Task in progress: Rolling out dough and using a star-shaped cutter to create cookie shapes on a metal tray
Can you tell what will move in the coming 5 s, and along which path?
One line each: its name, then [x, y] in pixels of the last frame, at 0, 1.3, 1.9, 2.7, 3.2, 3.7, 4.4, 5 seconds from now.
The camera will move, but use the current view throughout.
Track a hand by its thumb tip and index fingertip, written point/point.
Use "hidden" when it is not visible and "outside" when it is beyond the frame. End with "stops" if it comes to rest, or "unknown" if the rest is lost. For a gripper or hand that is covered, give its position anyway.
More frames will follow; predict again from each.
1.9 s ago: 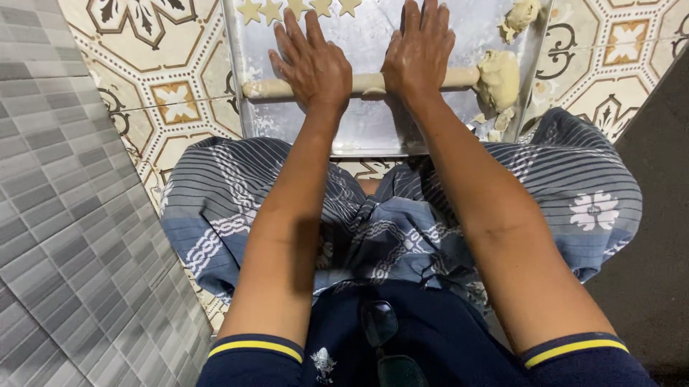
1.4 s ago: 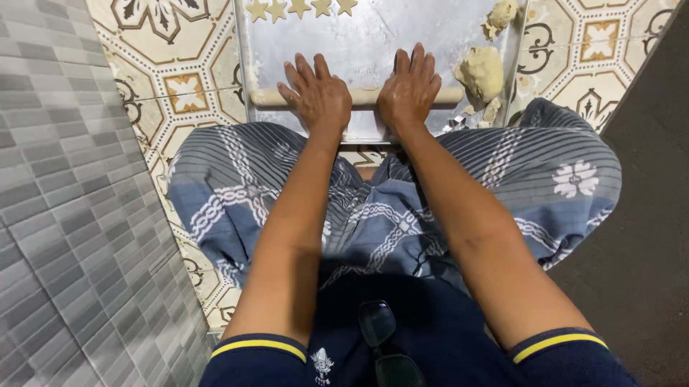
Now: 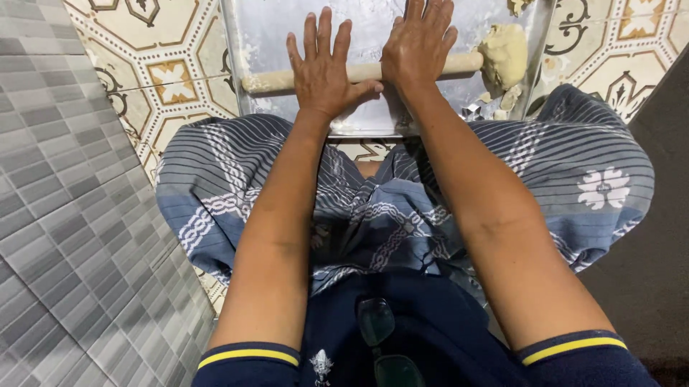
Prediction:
wooden rolling pin: [363, 73] [348, 43] [373, 14] [372, 22] [362, 65] [360, 60] [361, 53] [361, 49]
left hand: [389, 87]/[347, 20] [368, 83]/[343, 44] [371, 79]/[368, 72] [364, 71]/[348, 53] [329, 61]/[321, 54] [335, 49]/[311, 35] [366, 70]/[316, 8] [365, 70]/outside
right hand: [400, 21]/outside [393, 3]/outside [415, 41]/[418, 18] [407, 48]/[411, 25] [393, 70]/[390, 47] [387, 43]/[400, 16] [392, 24]/outside [391, 10]/outside

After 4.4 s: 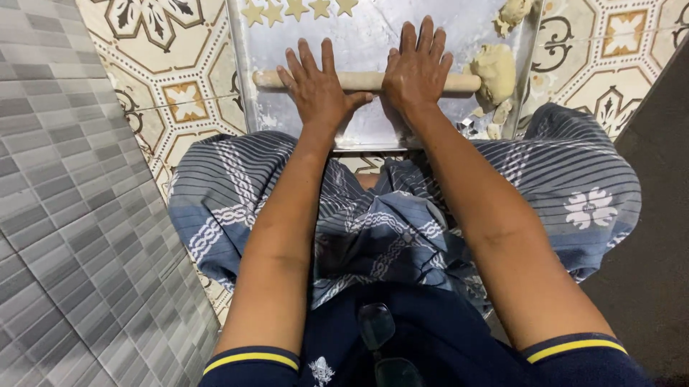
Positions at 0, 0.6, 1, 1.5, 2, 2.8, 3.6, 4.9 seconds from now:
wooden rolling pin: [366, 81] [366, 77] [368, 84] [366, 92] [364, 82] [358, 73] [354, 60] [369, 96]
left hand: [371, 96]/[323, 40] [370, 96]/[328, 29] [368, 116]/[329, 57] [368, 102]/[324, 75] [368, 103]/[321, 53] [368, 80]/[326, 49] [365, 94]/[325, 48] [330, 95]/[318, 78]
right hand: [395, 54]/[409, 26] [394, 42]/[411, 13] [393, 60]/[408, 32] [390, 70]/[407, 44] [391, 44]/[406, 18] [389, 30]/[403, 5] [385, 33]/[388, 15] [392, 102]/[390, 83]

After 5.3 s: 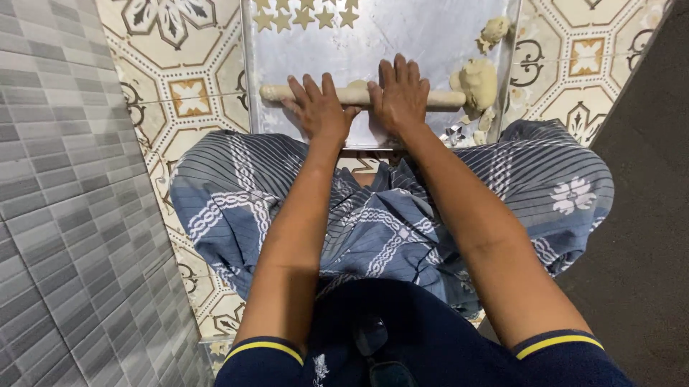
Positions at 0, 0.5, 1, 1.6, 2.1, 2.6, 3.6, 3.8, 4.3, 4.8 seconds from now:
wooden rolling pin: [363, 97] [361, 86] [360, 75] [363, 66] [375, 61] [390, 57] [382, 61] stops
small flat piece of dough: [358, 85] [358, 85] [358, 85] [358, 85] [358, 85] [362, 93] [368, 93] [367, 91] [376, 108] [368, 92]
left hand: [356, 109]/[325, 76] [354, 102]/[326, 44] [338, 84]/[331, 23] [347, 104]/[328, 74] [361, 108]/[347, 89] [358, 98]/[353, 88] [361, 98]/[357, 78] [363, 96]/[355, 81] [368, 101]/[368, 97] [359, 92]/[367, 77]
right hand: [371, 84]/[387, 62] [378, 58]/[390, 34] [381, 38]/[396, 8] [389, 48]/[383, 33] [392, 79]/[392, 57] [413, 86]/[418, 66] [410, 89]/[412, 69] stops

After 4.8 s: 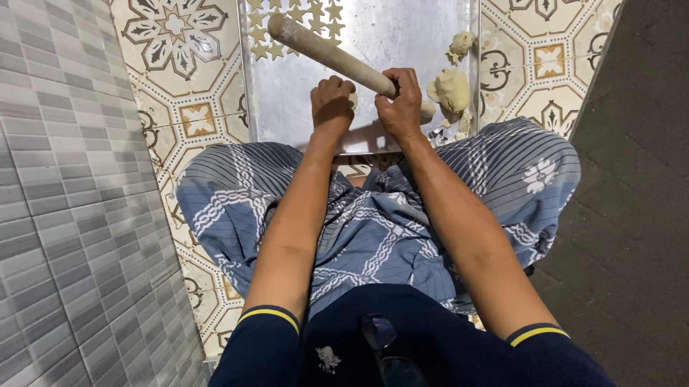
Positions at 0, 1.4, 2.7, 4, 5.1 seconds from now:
wooden rolling pin: [357, 71] [350, 70] [349, 90] [348, 101] [348, 91]
left hand: [345, 104]/[352, 90] [343, 111]/[331, 95] [325, 124]/[329, 115] [349, 106]/[313, 78] [344, 110]/[314, 52]
right hand: [384, 94]/[383, 76] [377, 93]/[376, 76] [371, 104]/[369, 89] [360, 85]/[364, 66] [365, 70]/[368, 41]

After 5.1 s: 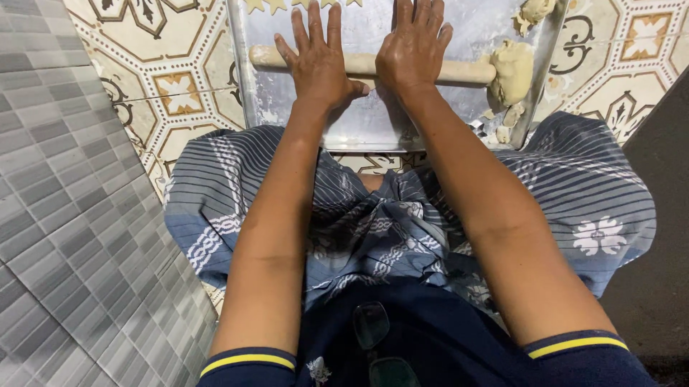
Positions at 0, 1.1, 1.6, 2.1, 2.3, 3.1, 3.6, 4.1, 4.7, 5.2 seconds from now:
wooden rolling pin: [372, 66] [379, 49] [366, 37] [356, 30] [352, 25] [367, 24] stops
metal star cookie cutter: [477, 129] hidden hidden hidden [468, 118] [399, 100] [389, 99] [377, 100] [368, 79] [367, 79]
left hand: [365, 87]/[331, 5] [336, 53]/[341, 30] [317, 49]/[322, 43] [309, 55]/[321, 36] [309, 51]/[320, 24] [393, 89]/[396, 81] [376, 85]/[377, 76] [353, 79]/[356, 64] [353, 83]/[356, 73] [356, 82]/[357, 75]

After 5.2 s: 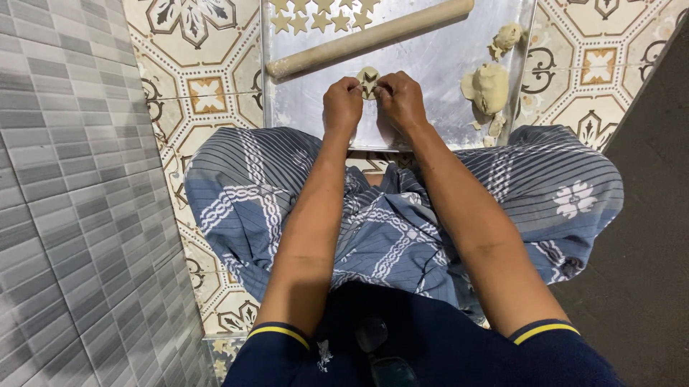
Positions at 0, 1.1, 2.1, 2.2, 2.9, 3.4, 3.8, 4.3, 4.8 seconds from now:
left hand: [358, 88]/[360, 84] [361, 84]/[362, 86] [359, 85]/[360, 88] [359, 87]/[361, 91] [361, 84]/[359, 89] [353, 78]/[358, 78] [343, 61]/[344, 60] stops
right hand: [379, 90]/[377, 83] [377, 86]/[376, 86] [377, 87]/[374, 73] [376, 88]/[373, 75] [370, 88]/[371, 78] [387, 57]/[389, 46] [364, 91]/[359, 75] [369, 92]/[362, 77] [368, 98]/[360, 79]

